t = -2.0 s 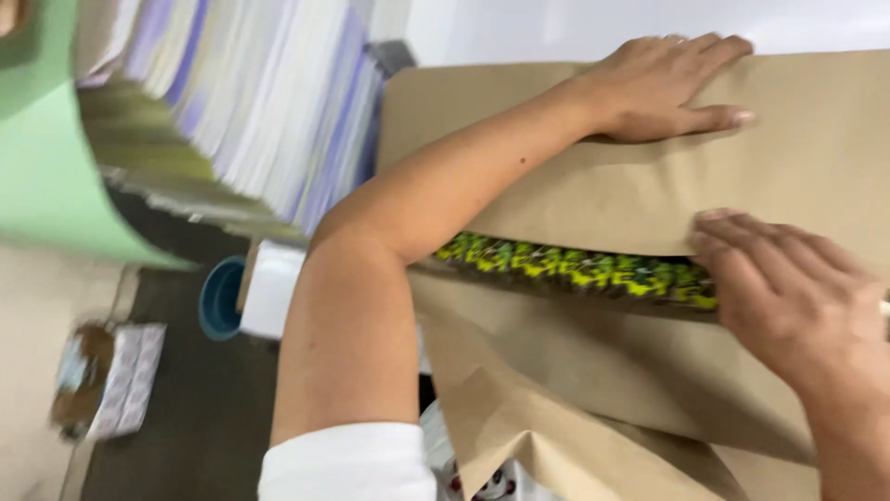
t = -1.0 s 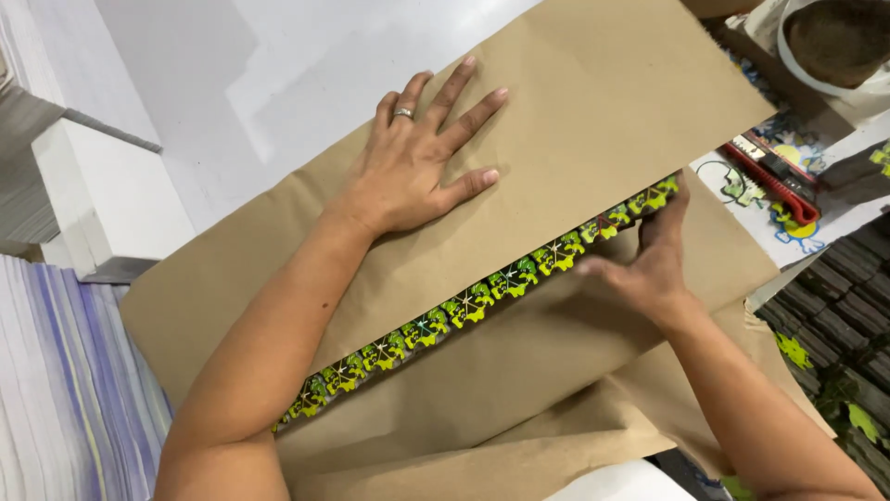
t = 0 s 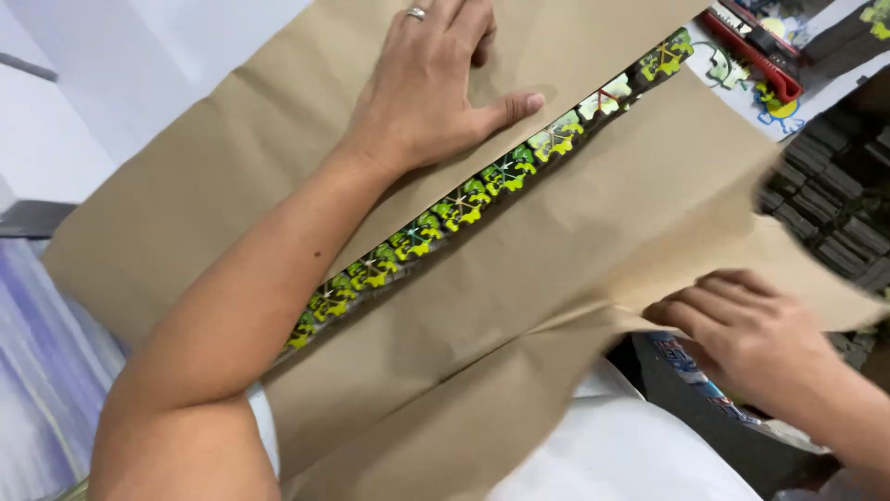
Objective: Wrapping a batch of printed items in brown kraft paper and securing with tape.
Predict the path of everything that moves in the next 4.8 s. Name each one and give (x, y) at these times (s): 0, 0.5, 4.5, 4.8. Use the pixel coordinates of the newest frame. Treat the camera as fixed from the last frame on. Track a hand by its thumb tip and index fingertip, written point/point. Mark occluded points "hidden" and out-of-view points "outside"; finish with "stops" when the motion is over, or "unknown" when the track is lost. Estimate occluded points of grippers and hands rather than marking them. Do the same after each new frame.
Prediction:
brown kraft paper package of printed cutouts: (431, 216) (508, 189) (413, 203) (453, 165)
left hand: (539, 98)/(476, 50) outside (62, 385)/(1, 403) (327, 114)/(250, 57)
right hand: (690, 352)/(655, 307) (510, 9)/outside outside outside

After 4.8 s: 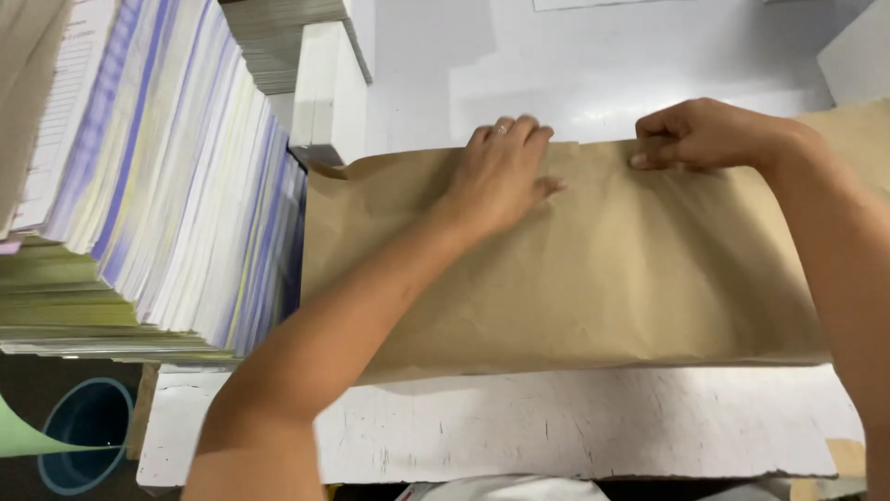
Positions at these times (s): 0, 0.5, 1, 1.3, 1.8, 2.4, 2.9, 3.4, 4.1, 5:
brown kraft paper package of printed cutouts: (598, 257) (575, 269) (582, 275) (573, 284) (588, 284) (591, 276) (576, 263) (578, 278) (562, 287) (559, 291)
strip of brown tape: (847, 463) (847, 463) (847, 463) (847, 463) (866, 481) (879, 492) outside (769, 377) (560, 173) (568, 184)
left hand: (559, 188)/(537, 143) (594, 163)/(569, 162) (573, 167)/(557, 171) (560, 179)/(545, 172) (571, 187)/(560, 189) (592, 182)/(579, 184) (570, 169)/(560, 171) (567, 181)/(555, 191) (530, 109)/(530, 140) (517, 188)/(535, 198)
right hand: (634, 163)/(641, 142) (644, 178)/(665, 180) (625, 173)/(639, 154) (581, 185)/(573, 178) (609, 195)/(594, 170) outside outside (756, 232)/(761, 229) (569, 178)/(592, 178) (561, 194)/(548, 185)

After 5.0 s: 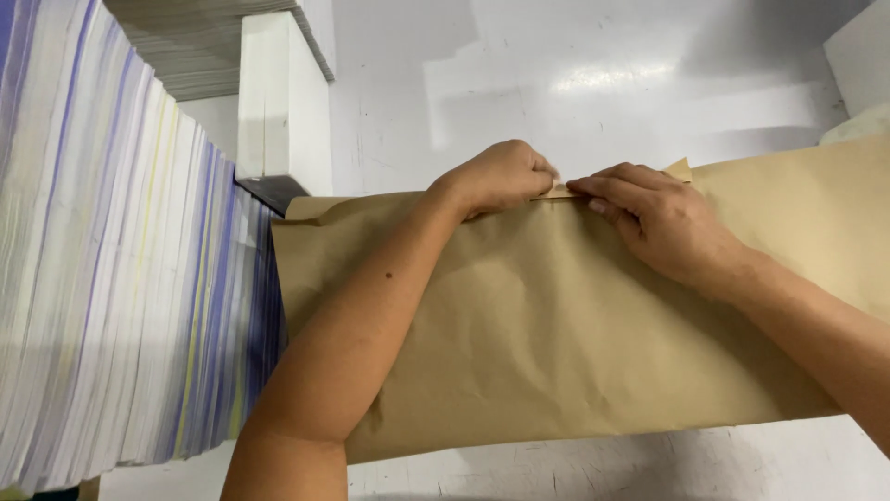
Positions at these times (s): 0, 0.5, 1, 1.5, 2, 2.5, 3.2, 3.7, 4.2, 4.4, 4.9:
brown kraft paper package of printed cutouts: (591, 313) (595, 318) (603, 314) (617, 303) (601, 312) (602, 307) (622, 280) (642, 294) (714, 272) (752, 253) (733, 281)
strip of brown tape: (605, 186) (595, 194) (587, 193) (577, 191) (575, 197) (569, 195) (581, 173) (681, 175) (671, 163) (747, 151) hidden
left hand: (536, 186)/(557, 198) (573, 215)/(546, 203) (557, 233)/(509, 206) (555, 202)/(521, 197) (513, 202)/(482, 223) (487, 204)/(485, 202) (492, 181)/(475, 186) (598, 235)/(625, 182) outside outside outside
right hand: (597, 199)/(580, 186) (606, 208)/(582, 194) (637, 210)/(630, 181) (574, 176)/(579, 187) (638, 186)/(639, 192) (510, 199)/(514, 193) (674, 160)/(678, 149) (788, 430)/(871, 415) outside/(862, 266) (832, 270)/(803, 241) (789, 245)/(758, 235)

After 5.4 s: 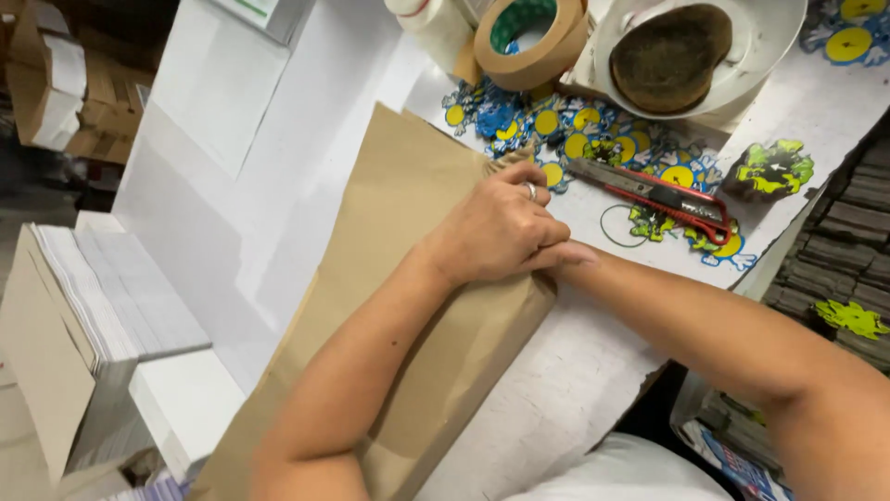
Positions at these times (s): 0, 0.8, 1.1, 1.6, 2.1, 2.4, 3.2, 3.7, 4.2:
brown kraft paper package of printed cutouts: (389, 334) (412, 361) (399, 362) (396, 368) (397, 370) (398, 356) (379, 378) stops
left hand: (585, 267)/(541, 252) (373, 185)/(392, 201) (378, 181)/(408, 187) (408, 168)/(439, 184) (401, 143)/(443, 171) (353, 147)/(405, 175) (386, 187)/(399, 176) (408, 218)/(422, 208) (415, 193)/(415, 193)
right hand: (462, 198)/(441, 205) (449, 190)/(442, 178) (460, 240)/(448, 218) (489, 302)/(467, 296) (465, 261)/(442, 238) (514, 248)/(498, 232) (476, 333)/(469, 307) (479, 301)/(472, 301) (505, 192)/(477, 181)

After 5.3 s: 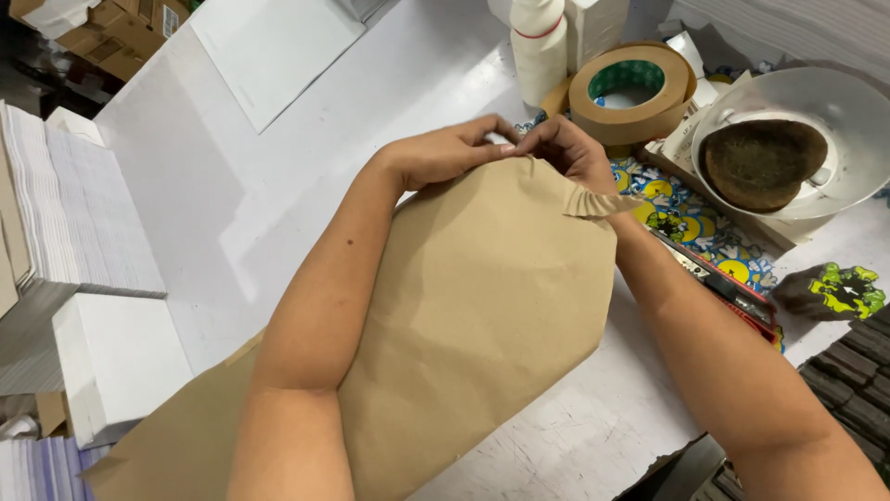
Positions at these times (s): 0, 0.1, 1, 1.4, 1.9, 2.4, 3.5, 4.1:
brown kraft paper package of printed cutouts: (410, 355) (409, 358) (404, 364) (399, 357) (388, 391) (439, 359) (445, 362) (460, 358)
left hand: (511, 145)/(509, 154) (506, 154)/(517, 137) (500, 190)/(497, 196) (495, 191)/(495, 195) (493, 230)/(470, 226) (530, 294)/(536, 254) (556, 290)/(562, 258) (548, 280)/(531, 279)
right hand: (518, 170)/(523, 155) (518, 172)/(519, 149) (582, 158)/(572, 155) (578, 299)/(554, 284) (552, 275)/(547, 297) (527, 253)/(488, 231) (513, 285)/(486, 262) (578, 335)/(563, 301)

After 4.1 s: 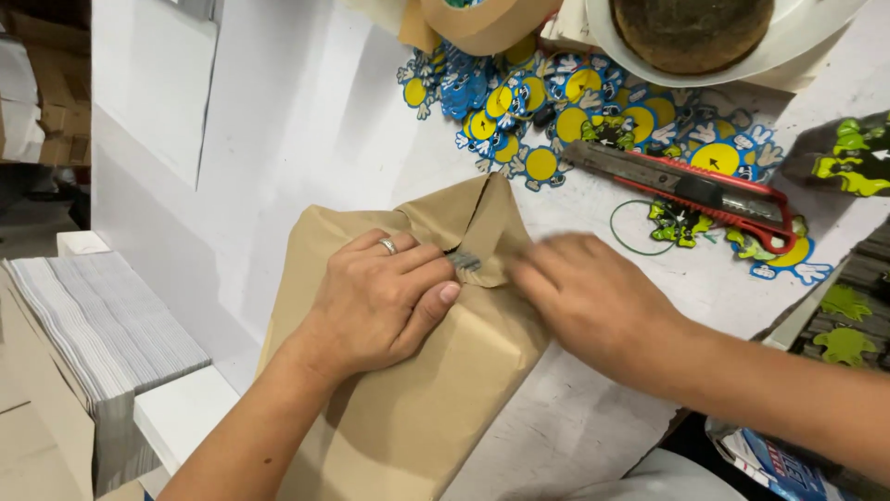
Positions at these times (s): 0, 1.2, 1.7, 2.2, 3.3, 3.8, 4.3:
brown kraft paper package of printed cutouts: (389, 404) (384, 420) (395, 410) (401, 405) (347, 424) (334, 456) outside
strip of brown tape: hidden hidden hidden hidden hidden (256, 395) outside
roll of brown tape with green core: (484, 11) (484, 11) (484, 11) (484, 11) (484, 11) outside outside
left hand: (454, 284)/(442, 283) (477, 259)/(488, 226) (479, 272)/(452, 289) (487, 282)/(464, 289) (515, 260)/(486, 270) (526, 246)/(491, 255) outside
right hand: (545, 303)/(515, 269) (501, 270)/(501, 256) (574, 320)/(503, 289) (500, 275)/(474, 255) (476, 212)/(453, 211) (523, 59)/(530, 4) outside

